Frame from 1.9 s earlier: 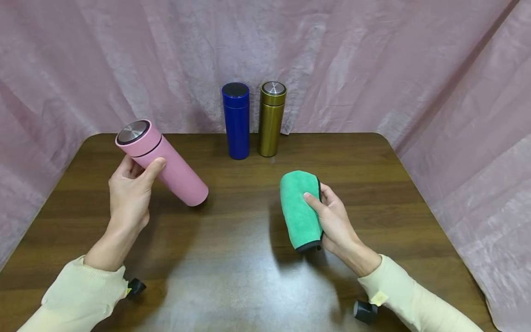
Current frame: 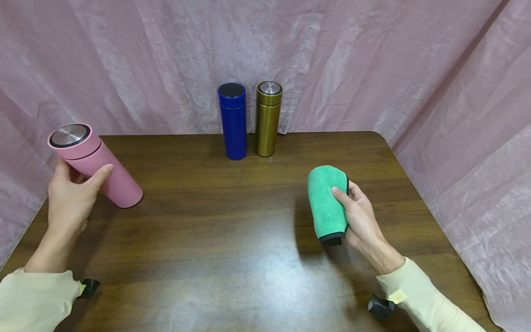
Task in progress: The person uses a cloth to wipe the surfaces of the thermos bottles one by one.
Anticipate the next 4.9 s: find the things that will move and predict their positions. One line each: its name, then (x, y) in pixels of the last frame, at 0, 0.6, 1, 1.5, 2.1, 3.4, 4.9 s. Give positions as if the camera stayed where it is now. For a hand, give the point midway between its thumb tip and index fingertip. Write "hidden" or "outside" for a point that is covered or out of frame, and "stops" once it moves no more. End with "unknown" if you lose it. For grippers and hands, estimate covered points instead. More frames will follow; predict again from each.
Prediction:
blue thermos bottle: (234, 123) (234, 123) (234, 123) (234, 123) (234, 123) (231, 135) (230, 196)
green cloth with black trim: (329, 205) (331, 201) (336, 196) (339, 193) (337, 193) stops
left hand: (95, 156) (98, 137) (165, 126) (205, 117) (225, 111) (230, 121) (228, 182)
right hand: (330, 183) (333, 179) (337, 174) stops

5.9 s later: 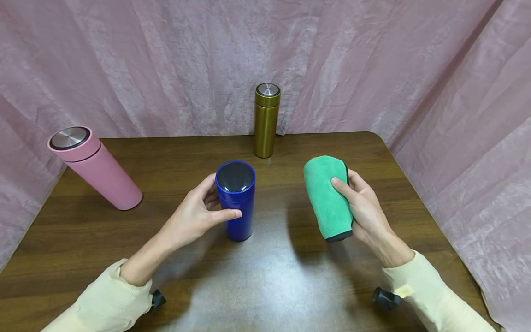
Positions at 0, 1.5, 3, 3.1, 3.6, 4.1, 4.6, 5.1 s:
green cloth with black trim: (329, 198) (283, 195) (274, 169) (278, 170) (290, 188) (278, 192) (266, 186) (253, 174)
right hand: (328, 174) (259, 176) (253, 151) (257, 152) (265, 168) (252, 173) (239, 167) (227, 159)

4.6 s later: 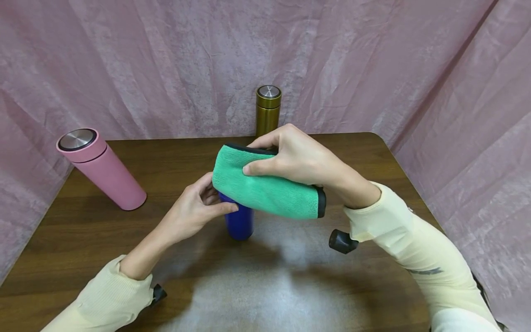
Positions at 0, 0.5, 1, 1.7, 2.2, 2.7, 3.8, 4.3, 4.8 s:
green cloth with black trim: (266, 184) (254, 173) (255, 162) (282, 169) (281, 159) (273, 182) (271, 214) (270, 228) (273, 212)
right hand: (240, 166) (228, 159) (233, 148) (263, 151) (273, 138) (261, 159) (258, 192) (259, 206) (264, 187)

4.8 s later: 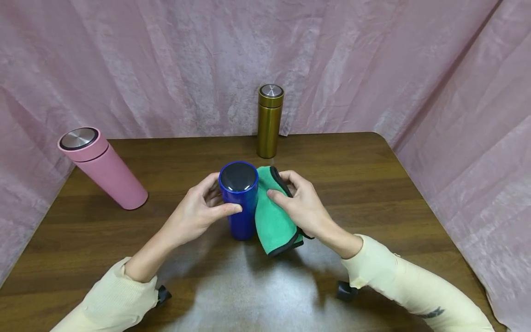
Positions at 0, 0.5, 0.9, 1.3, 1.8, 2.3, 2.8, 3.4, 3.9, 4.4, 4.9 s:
blue thermos bottle: (241, 203) (240, 203) (240, 202) (241, 203) (241, 202) (239, 193) (235, 185) (230, 187) (229, 177) stops
green cloth with black trim: (275, 212) (278, 192) (274, 201) (274, 213) (271, 230) (276, 209) (273, 163) (251, 178) (238, 189) (242, 226) (243, 215)
left hand: (237, 192) (237, 192) (237, 192) (237, 192) (237, 190) (234, 174) (229, 162) (225, 158) (223, 155) stops
right hand: (267, 187) (272, 164) (265, 178) (261, 191) (260, 207) (271, 191) (277, 159) (258, 179) (247, 191) (247, 227) (250, 214)

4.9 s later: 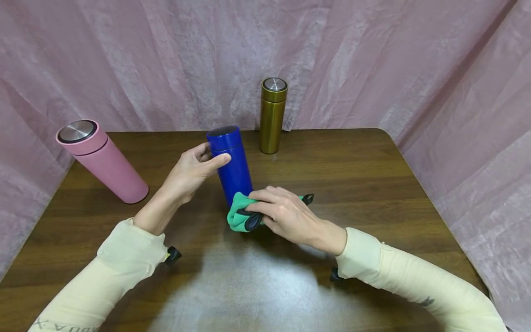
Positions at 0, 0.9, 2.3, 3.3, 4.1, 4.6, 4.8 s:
blue thermos bottle: (234, 175) (236, 181) (232, 180) (212, 159) (213, 156) (217, 160) (218, 159)
green cloth with black trim: (245, 212) (242, 173) (250, 238) (282, 214) (282, 209) (277, 208) (279, 204)
left hand: (224, 148) (228, 150) (218, 147) (191, 134) (180, 138) (182, 143) (184, 143)
right hand: (251, 211) (254, 173) (254, 237) (279, 201) (287, 192) (283, 190) (285, 186)

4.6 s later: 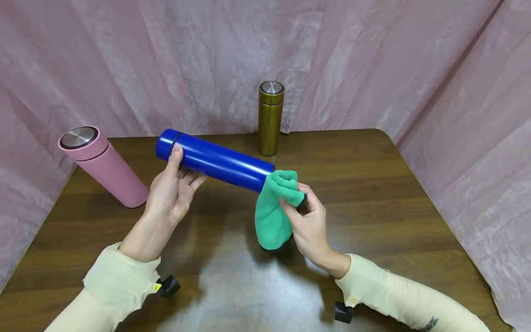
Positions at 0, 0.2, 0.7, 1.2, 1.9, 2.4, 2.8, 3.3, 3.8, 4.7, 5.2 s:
blue thermos bottle: (216, 162) (217, 161) (221, 161) (221, 160) (217, 157) (217, 157) (219, 159) (219, 161) (217, 162) (197, 185) (151, 201)
green cloth with black trim: (275, 208) (277, 205) (290, 185) (287, 188) (275, 216) (275, 219) (280, 203) (284, 190) (283, 191) (293, 195) (300, 192)
left hand: (181, 146) (183, 146) (188, 147) (188, 145) (182, 144) (183, 145) (185, 148) (185, 149) (184, 149) (165, 167) (130, 184)
right hand: (281, 191) (283, 187) (293, 168) (289, 170) (277, 194) (279, 198) (284, 185) (288, 170) (283, 172) (294, 179) (302, 176)

